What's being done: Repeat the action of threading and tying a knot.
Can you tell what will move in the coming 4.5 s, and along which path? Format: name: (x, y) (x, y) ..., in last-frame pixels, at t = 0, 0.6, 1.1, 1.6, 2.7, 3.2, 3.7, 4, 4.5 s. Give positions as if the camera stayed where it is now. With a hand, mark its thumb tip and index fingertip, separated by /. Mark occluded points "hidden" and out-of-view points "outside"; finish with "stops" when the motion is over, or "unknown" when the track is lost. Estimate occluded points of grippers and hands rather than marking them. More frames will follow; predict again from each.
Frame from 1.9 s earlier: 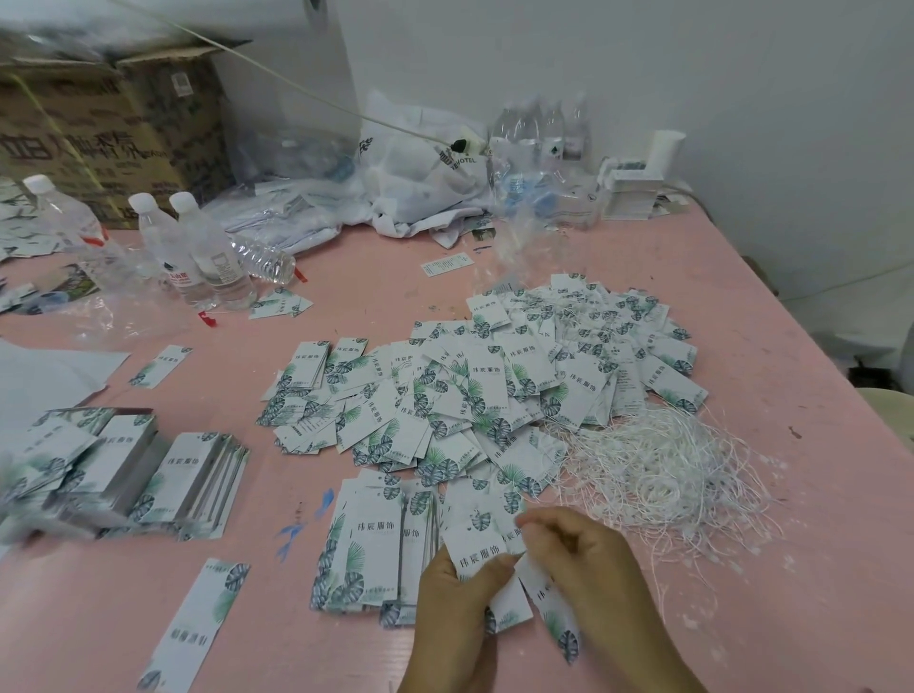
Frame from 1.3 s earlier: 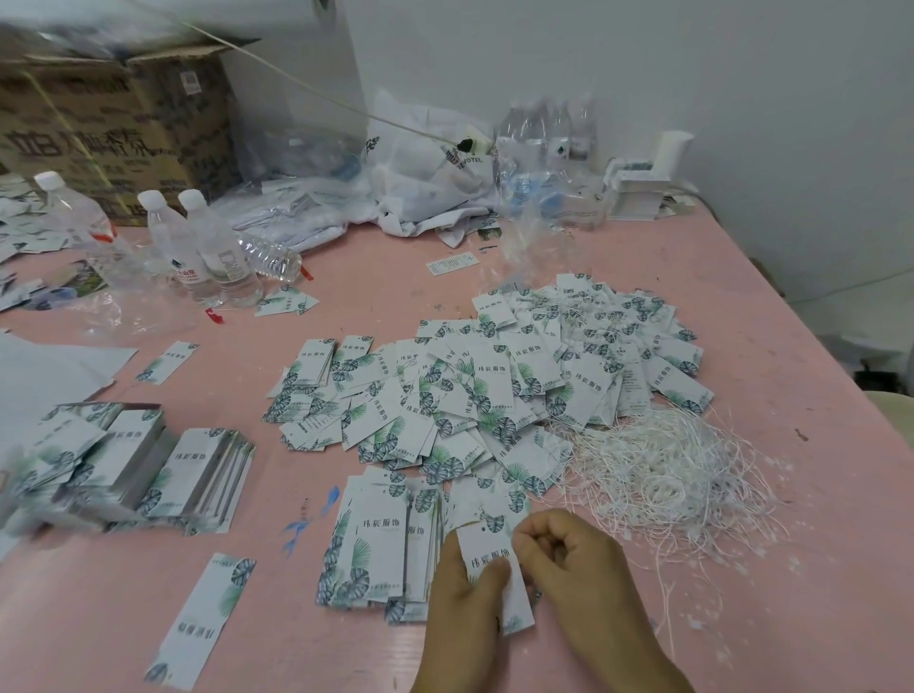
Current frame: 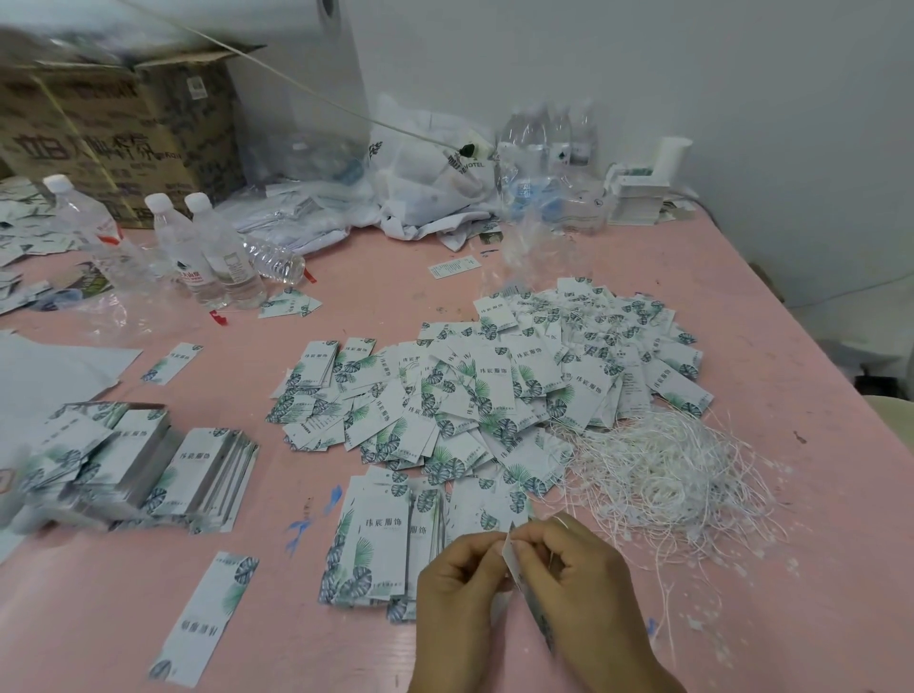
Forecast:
pair of leaf-print paper tags: (526, 586) (509, 573) (518, 557) (532, 572) (533, 573) (534, 575) (533, 578) (527, 580) (519, 570)
white tag string: (510, 530) (538, 535) (528, 537) (532, 536) (534, 535) (534, 537) (535, 537) (529, 539) (492, 510)
left hand: (517, 542)/(508, 542) (453, 532)/(465, 537) (470, 513)/(482, 530) (528, 555)/(525, 527) (527, 551)/(539, 548) (528, 552)/(538, 553) (536, 552)/(542, 550) (533, 550)/(530, 550) (487, 512)/(486, 499)
right hand: (514, 547)/(509, 539) (581, 539)/(565, 532) (585, 531)/(568, 514) (549, 538)/(541, 520) (537, 548)/(531, 525) (539, 547)/(528, 523) (535, 549)/(532, 536) (534, 548)/(526, 527) (488, 594)/(479, 515)

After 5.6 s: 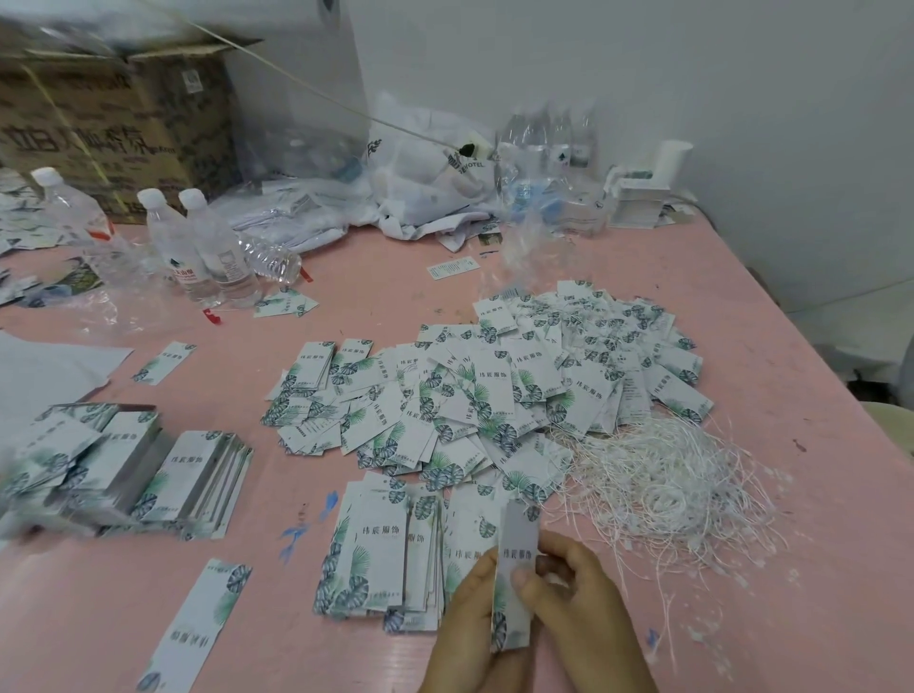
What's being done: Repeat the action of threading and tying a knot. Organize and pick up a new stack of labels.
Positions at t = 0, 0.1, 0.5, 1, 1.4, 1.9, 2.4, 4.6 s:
pair of leaf-print paper tags: (514, 574) (517, 579) (533, 573) (559, 376) (536, 363) stops
leaf-print paper tag: (378, 546) (378, 546) (378, 546) (378, 546) (378, 546) (378, 546) (378, 546) (392, 531)
left hand: (536, 556)/(543, 548) (560, 583)/(545, 559) (530, 585)/(559, 584) (522, 595)/(527, 582) (518, 600)/(529, 584) (499, 588)/(507, 575) (509, 594)/(512, 565) unknown
right hand: (508, 581)/(516, 546) (510, 589)/(507, 556) (522, 591)/(511, 560) (553, 362)/(554, 362) (580, 373)/(576, 367) (483, 522)/(481, 504) (523, 574)/(547, 523) (399, 526)/(414, 509)

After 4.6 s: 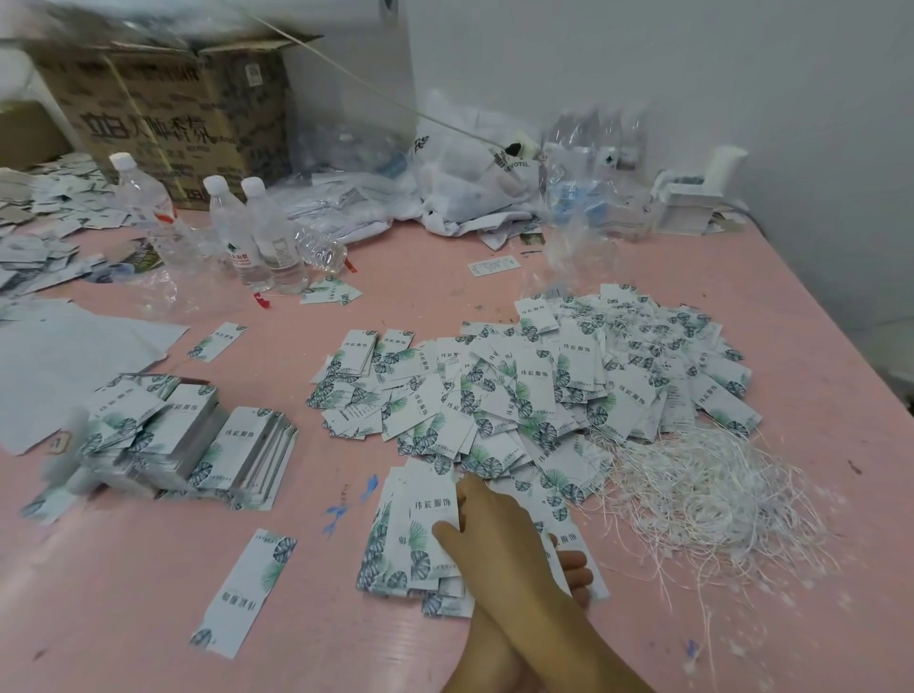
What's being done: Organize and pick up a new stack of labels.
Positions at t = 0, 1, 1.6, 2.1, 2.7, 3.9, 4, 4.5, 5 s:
leaf-print paper tag: hidden (548, 589) (547, 588) (545, 589) (538, 594) (514, 586) (510, 587) (511, 588) (526, 587)
leaf-print paper tag: (433, 517) (543, 597) (543, 595) (541, 598) (536, 602) (512, 592) (508, 593) (511, 596) (528, 599)
white tag string: hidden hidden (650, 527) (691, 548) (556, 568) (538, 530) (526, 526) (540, 529) (578, 565)
right hand: (441, 513)/(455, 498) (617, 552)/(630, 563) (647, 532)/(647, 542) (675, 497)/(668, 511) (556, 590)/(549, 589) (538, 527)/(551, 536) (525, 520)/(547, 534) (549, 523)/(551, 537) (569, 546)/(573, 554)

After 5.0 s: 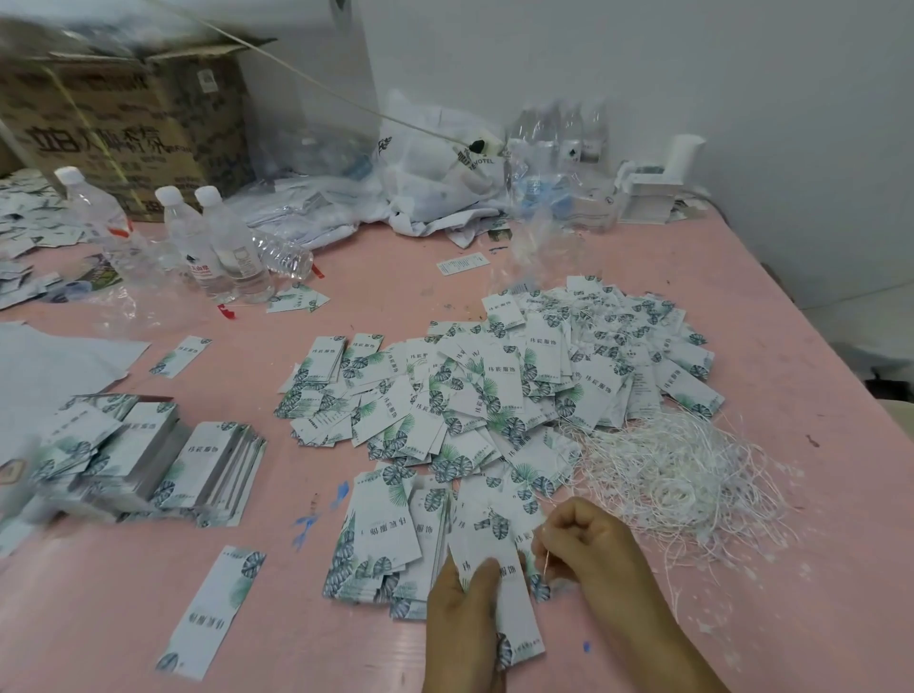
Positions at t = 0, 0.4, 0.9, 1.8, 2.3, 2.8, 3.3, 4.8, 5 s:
leaf-print paper tag: (493, 583) (485, 570) (481, 563) (495, 563) (482, 564) (469, 559) (473, 555) (485, 563) (484, 561)
leaf-print paper tag: (501, 594) (512, 602) (516, 610) (559, 630) (552, 626) (537, 613) (548, 624) (542, 629) (529, 616)
white tag string: (546, 557) (520, 542) (529, 548) (534, 560) (522, 560) (572, 548) (515, 548) (506, 534) (495, 524)
left hand: (493, 566)/(501, 537) (516, 580)/(508, 542) (497, 555)/(510, 542) (547, 577)/(532, 563) (553, 582)/(526, 555) (537, 566)/(512, 530) (516, 562)/(510, 545) (492, 554)/(494, 514) (498, 552)/(498, 521)
right hand: (537, 539)/(539, 546) (523, 548)/(521, 560) (540, 552)/(549, 565) (546, 551)/(567, 584) (524, 565)/(525, 575) (575, 538)/(561, 531) (515, 524)/(504, 534) (505, 523)/(501, 525) (494, 526)/(489, 525)

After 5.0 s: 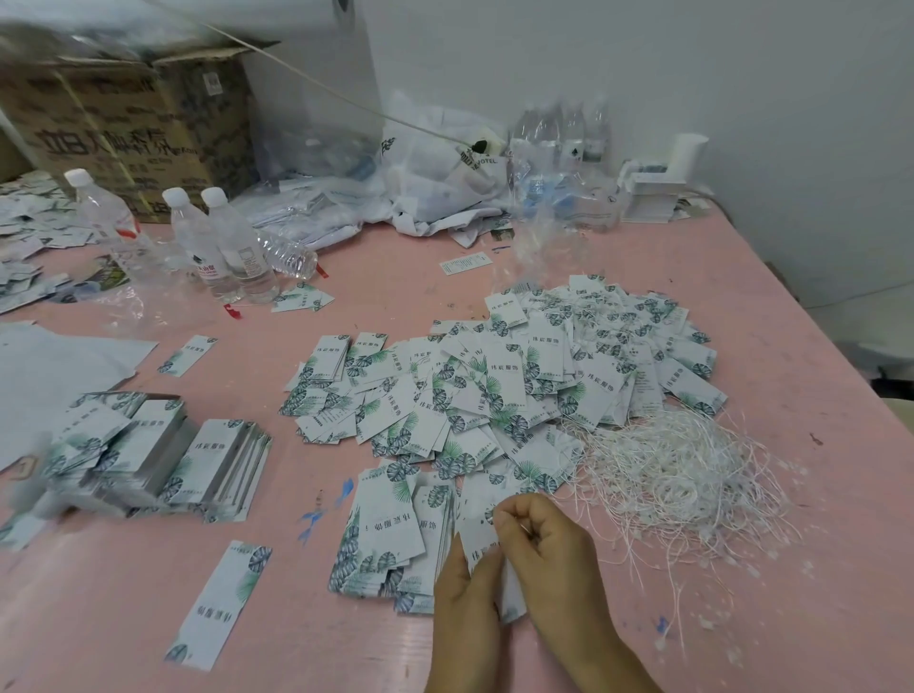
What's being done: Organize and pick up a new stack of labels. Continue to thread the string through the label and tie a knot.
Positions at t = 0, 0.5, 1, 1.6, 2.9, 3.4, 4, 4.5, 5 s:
leaf-print paper tag: (487, 557) (496, 575) (508, 570) (516, 569) (505, 570) (524, 605) (532, 595) stops
leaf-print paper tag: (531, 611) (504, 584) (510, 575) (547, 611) hidden (524, 608) (532, 598) stops
white tag string: (497, 520) (498, 521) (503, 519) (506, 525) (508, 549) (541, 542) (542, 538) (541, 540) (536, 542)
left hand: (501, 548)/(501, 517) (482, 532)/(528, 540) (494, 551)/(520, 534) (518, 563)/(520, 540) (483, 510)/(485, 513) (541, 545)/(531, 541) (538, 554)/(543, 552) (537, 557)/(540, 556) (538, 556)/(539, 561)
right hand: (496, 522)/(491, 521) (496, 527)/(495, 529) (501, 535)/(499, 533) (505, 537)/(504, 541) (612, 525)/(590, 501) (548, 547)/(540, 531) (548, 549)/(543, 535) (545, 547)/(539, 537) (539, 552)/(533, 541)

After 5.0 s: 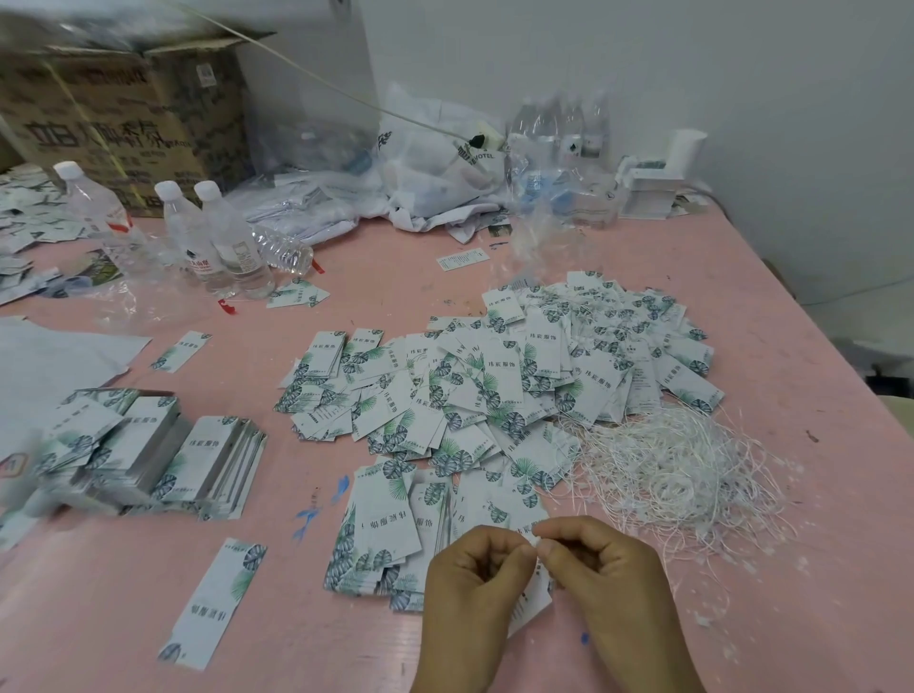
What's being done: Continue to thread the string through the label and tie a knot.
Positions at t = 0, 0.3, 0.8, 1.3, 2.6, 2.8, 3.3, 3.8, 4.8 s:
leaf-print paper tag: (533, 594) (532, 594) (516, 571) (521, 574) (574, 426) (571, 338) (559, 353) stops
leaf-print paper tag: (533, 597) (532, 596) (518, 571) (527, 574) (574, 426) (571, 338) (559, 353) stops
white tag string: (533, 540) (528, 539) (518, 527) (469, 507) hidden hidden hidden hidden hidden
left hand: (534, 553)/(536, 558) (553, 553)/(530, 540) (539, 539)/(530, 529) (459, 501)/(457, 482) (529, 576)/(533, 537) (526, 580)/(538, 560) (516, 573)/(536, 565) (512, 573)/(521, 553) unknown
right hand: (535, 550)/(529, 539) (537, 553)/(530, 536) (557, 543)/(542, 507) (516, 575)/(500, 548) (571, 428)/(567, 417) (571, 348)/(565, 337) (548, 374)/(546, 370) (509, 550)/(536, 519) unknown

